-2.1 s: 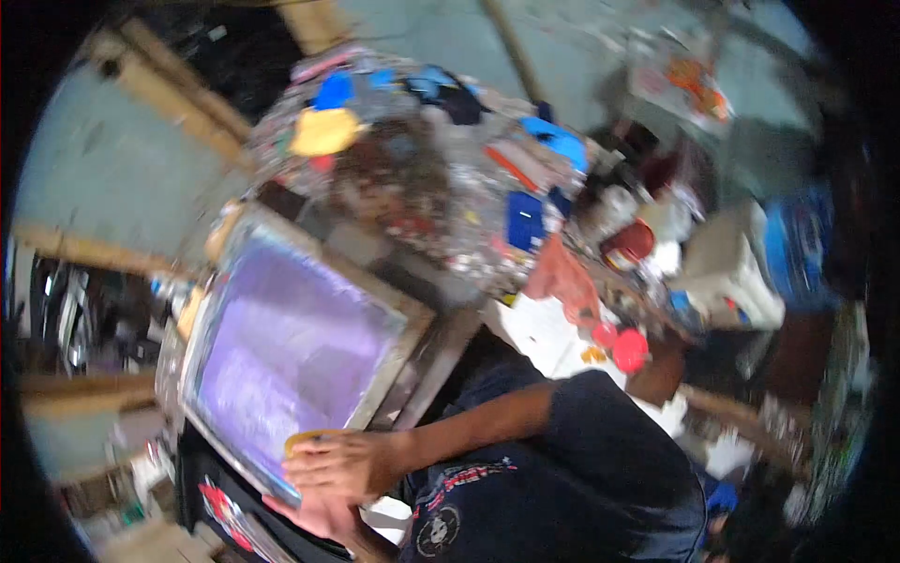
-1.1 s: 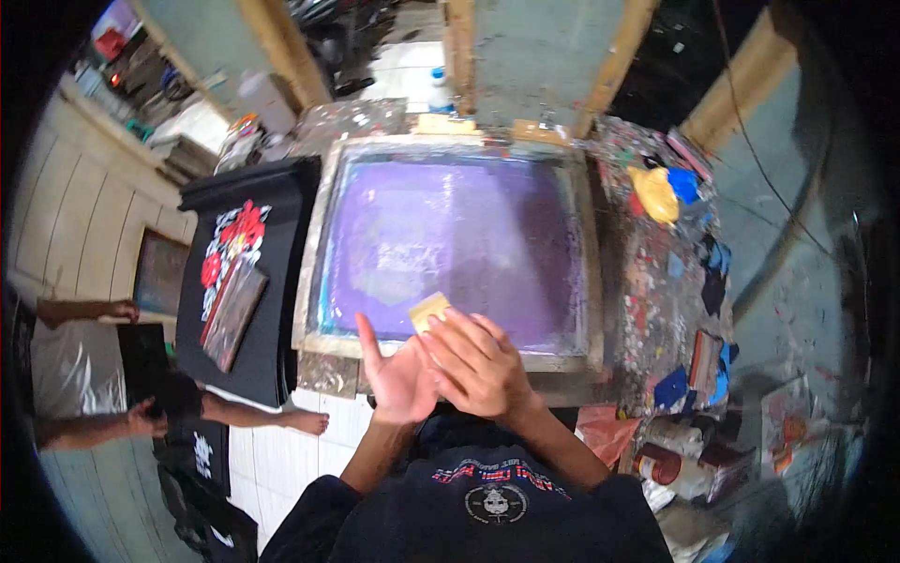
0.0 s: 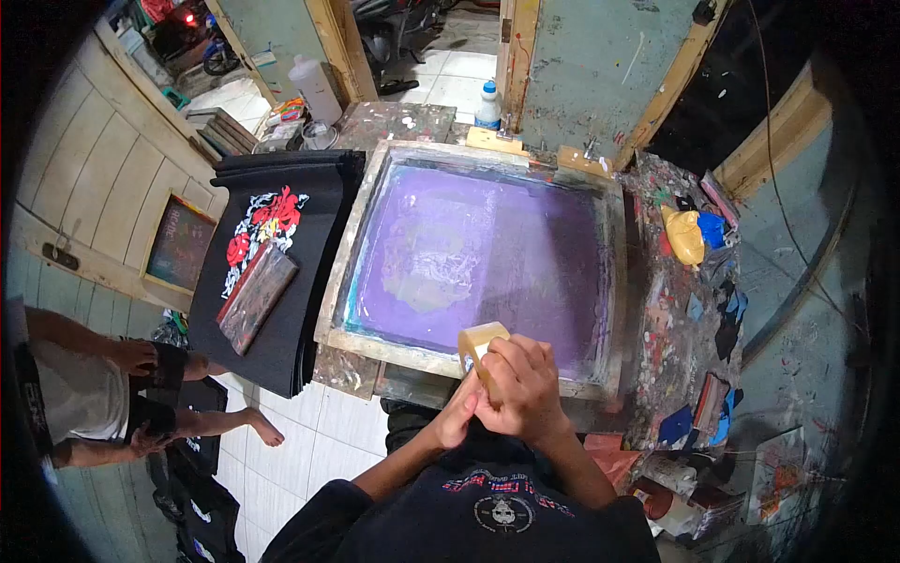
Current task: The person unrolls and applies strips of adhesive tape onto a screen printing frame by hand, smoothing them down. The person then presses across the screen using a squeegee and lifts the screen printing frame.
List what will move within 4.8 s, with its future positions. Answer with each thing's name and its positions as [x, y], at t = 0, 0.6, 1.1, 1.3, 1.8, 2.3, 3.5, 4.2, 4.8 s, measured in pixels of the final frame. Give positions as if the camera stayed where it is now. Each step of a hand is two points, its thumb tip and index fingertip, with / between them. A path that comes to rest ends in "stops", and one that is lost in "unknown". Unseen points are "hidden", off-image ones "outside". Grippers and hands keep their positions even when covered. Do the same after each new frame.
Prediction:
roll of clear yellowish packing tape: [484, 355] [497, 367] [469, 386] [468, 385] [452, 370] [417, 374] [440, 360] [428, 347] [401, 336]
left hand: [472, 397]/[495, 354] [522, 436]/[498, 354] [493, 458]/[462, 377] [495, 453]/[464, 377] [473, 424]/[455, 379] [435, 423]/[423, 380] [460, 394]/[440, 373] [420, 379]/[432, 354] [407, 373]/[409, 339]
right hand: [480, 389]/[487, 364] [509, 380]/[513, 354] [507, 392]/[503, 380] [503, 389]/[504, 378] [498, 395]/[499, 382] [450, 369]/[447, 351] [483, 361]/[473, 344] [473, 339]/[467, 322] [434, 279]/[433, 277]

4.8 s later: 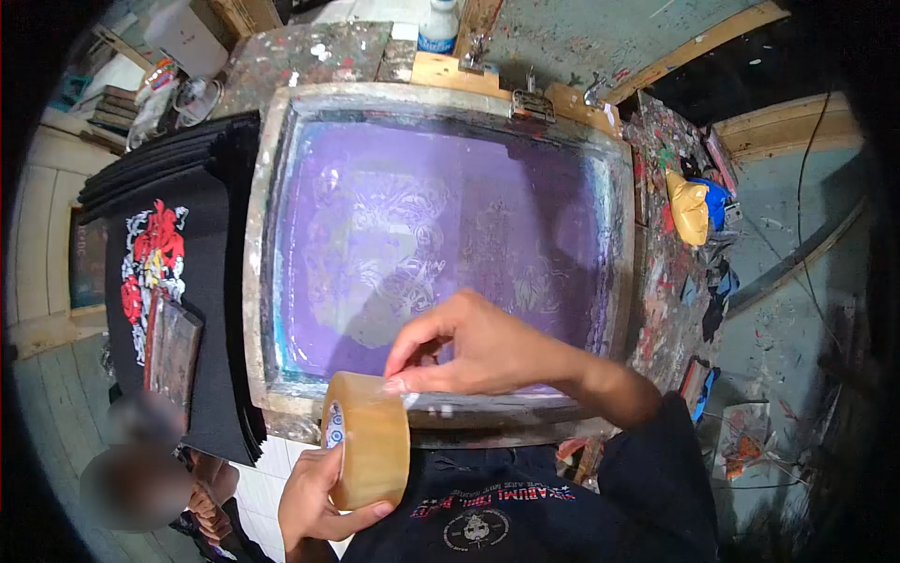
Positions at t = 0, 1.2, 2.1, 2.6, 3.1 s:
roll of clear yellowish packing tape: [366, 439] outside [152, 344] stops
strip of clear tape: hidden [581, 502] [714, 527] [661, 422] [546, 274]
right hand: [399, 388]/[393, 374] [763, 388]/[766, 385] [743, 521]/[750, 523] [754, 414]/[755, 416] [553, 126]/[551, 120]

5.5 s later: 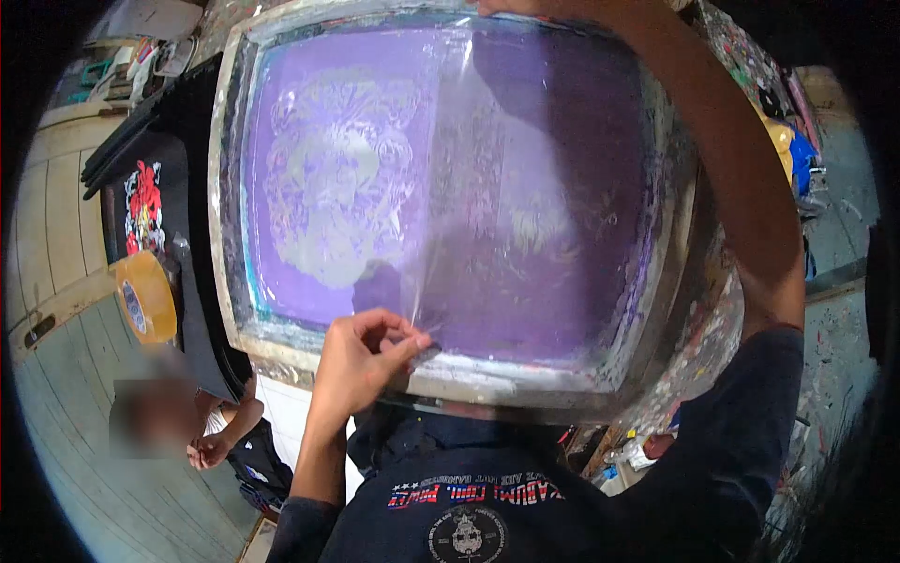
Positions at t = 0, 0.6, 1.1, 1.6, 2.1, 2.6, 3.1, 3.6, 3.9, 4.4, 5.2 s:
strip of clear tape: [439, 176] [412, 108] [370, 119] [298, 146] [243, 175] [219, 178] [241, 171] [253, 168] [272, 162] [289, 169] [356, 190]
left hand: [422, 340]/[412, 339] [422, 337]/[413, 333] [407, 337]/[396, 330] [379, 334]/[366, 329] [349, 339]/[340, 328] [333, 336]/[326, 327] [330, 330]/[321, 321] [352, 336]/[343, 324] [361, 336]/[351, 323] [378, 340]/[363, 323] [399, 331]/[379, 318]
right hand: outside [481, 5]/outside [457, 2]/outside outside outside outside outside outside outside [389, 2]/outside [436, 10]/[434, 2]

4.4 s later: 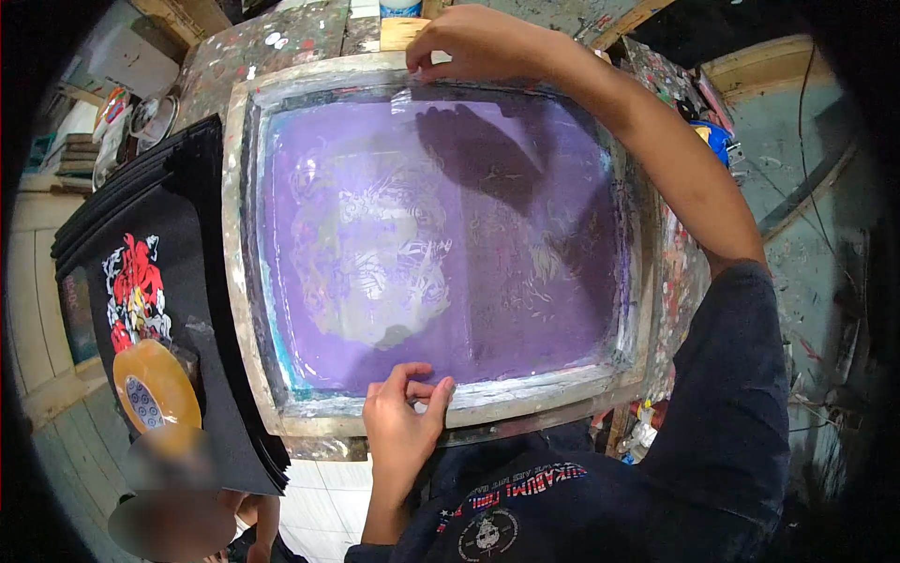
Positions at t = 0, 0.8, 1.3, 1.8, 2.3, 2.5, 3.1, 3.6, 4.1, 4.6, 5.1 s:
roll of clear yellowish packing tape: [156, 394] [156, 394] [156, 394] [156, 394] [156, 394] [156, 394] [156, 394] [156, 394] [156, 394] [156, 394] [154, 425]
strip of clear tape: [412, 225] [438, 232] [440, 240] [441, 239] [439, 240] [441, 240] [448, 254] [445, 251] [444, 259] stops
left hand: [445, 383]/[425, 373] [460, 370]/[437, 364] [461, 372]/[440, 369] [463, 369]/[441, 366] [462, 369]/[440, 368] [461, 369]/[440, 368] [454, 368]/[426, 376] [429, 380]/[398, 375] [501, 414]/[469, 399] [480, 427]/[454, 421] [207, 448]/[171, 450]
right hand: [428, 78]/[420, 65] [450, 85]/[447, 77] [452, 92]/[447, 81] [450, 85]/[451, 76] [455, 86]/[449, 78] [452, 87]/[449, 82] [438, 80]/[443, 64] [429, 85]/[439, 58] [437, 162]/[415, 117] [383, 162]/[379, 119] [199, 370]/[187, 357]

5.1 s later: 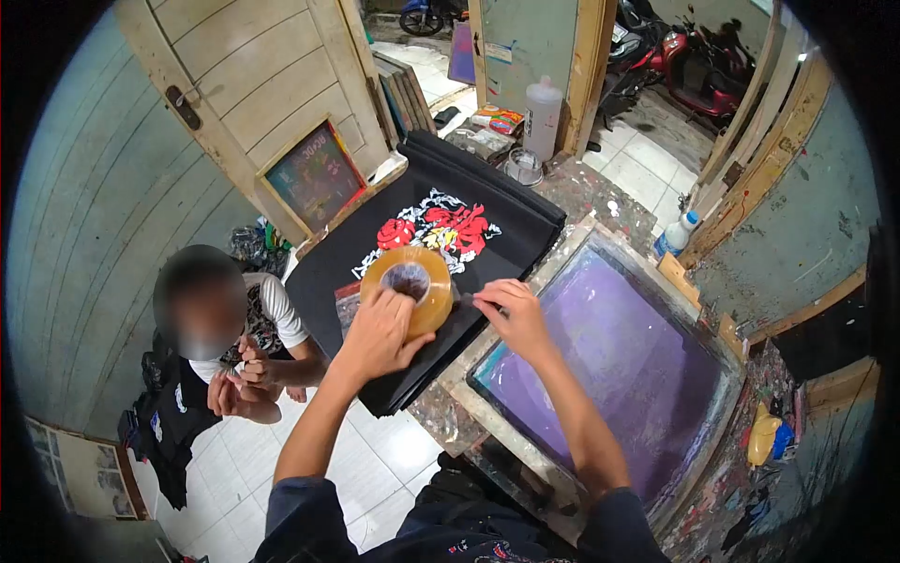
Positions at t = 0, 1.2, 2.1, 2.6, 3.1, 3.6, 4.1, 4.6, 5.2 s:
roll of clear yellowish packing tape: [408, 289] [439, 399] [426, 361] [395, 258] stops
strip of clear tape: hidden [650, 526] [684, 557] [756, 511] [768, 503] [753, 488] [707, 419] [635, 381] [696, 333]
left hand: [433, 338]/[410, 309] [512, 502]/[535, 462] [454, 459]/[477, 456] [439, 264]/[431, 242] [646, 365]/[651, 331] [646, 386]/[656, 349] [630, 493]/[662, 463] [547, 455]/[550, 449] [665, 390]/[649, 346]
right hand: [478, 309]/[481, 297] [777, 485]/[784, 478] [763, 500]/[761, 502] [804, 494]/[811, 475] [798, 483]/[801, 472] [784, 459]/[782, 448] [730, 356]/[723, 329] [691, 292]/[685, 290] [717, 268]/[709, 260]

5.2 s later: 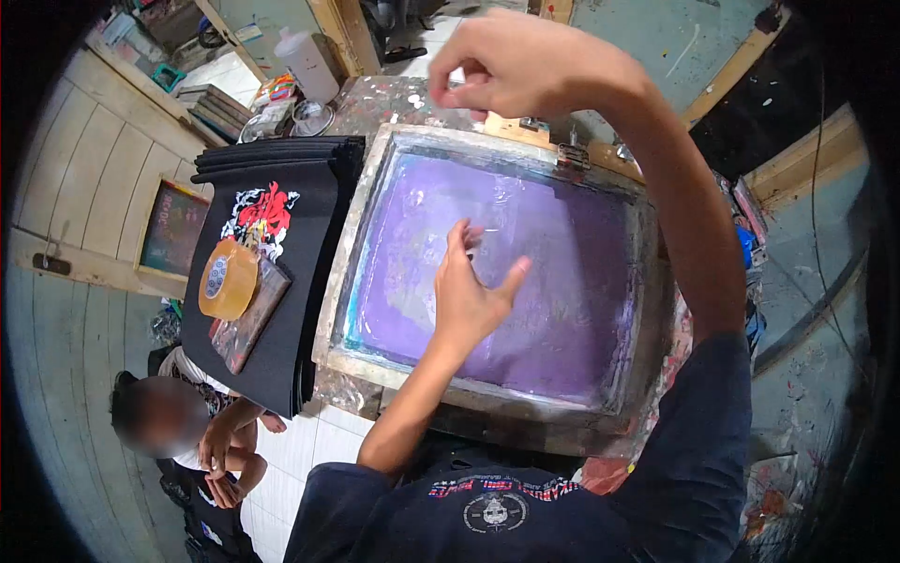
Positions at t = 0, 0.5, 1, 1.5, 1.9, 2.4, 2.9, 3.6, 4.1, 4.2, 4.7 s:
strip of clear tape: [471, 190] [454, 233] [463, 223] [466, 252] [465, 261] [466, 263] [466, 264] [464, 265] [464, 265] [464, 265] hidden
left hand: [522, 262]/[474, 223] [452, 357]/[452, 351] [441, 350]/[436, 339] [451, 364]/[443, 364] [455, 367]/[443, 361] [457, 366]/[438, 353] [460, 367]/[436, 354] [461, 371]/[447, 357] [468, 399]/[454, 385] [403, 369]/[391, 355] [249, 298]/[223, 283]
right hand: [460, 97]/[451, 94] [470, 95]/[462, 91] [489, 95]/[492, 95] [504, 143]/[497, 138] [505, 158]/[495, 155] [507, 165]/[500, 163] [502, 161]/[501, 160] [483, 193]/[480, 171] [415, 199]/[421, 174] [328, 245]/[324, 205] [252, 261]/[227, 237]

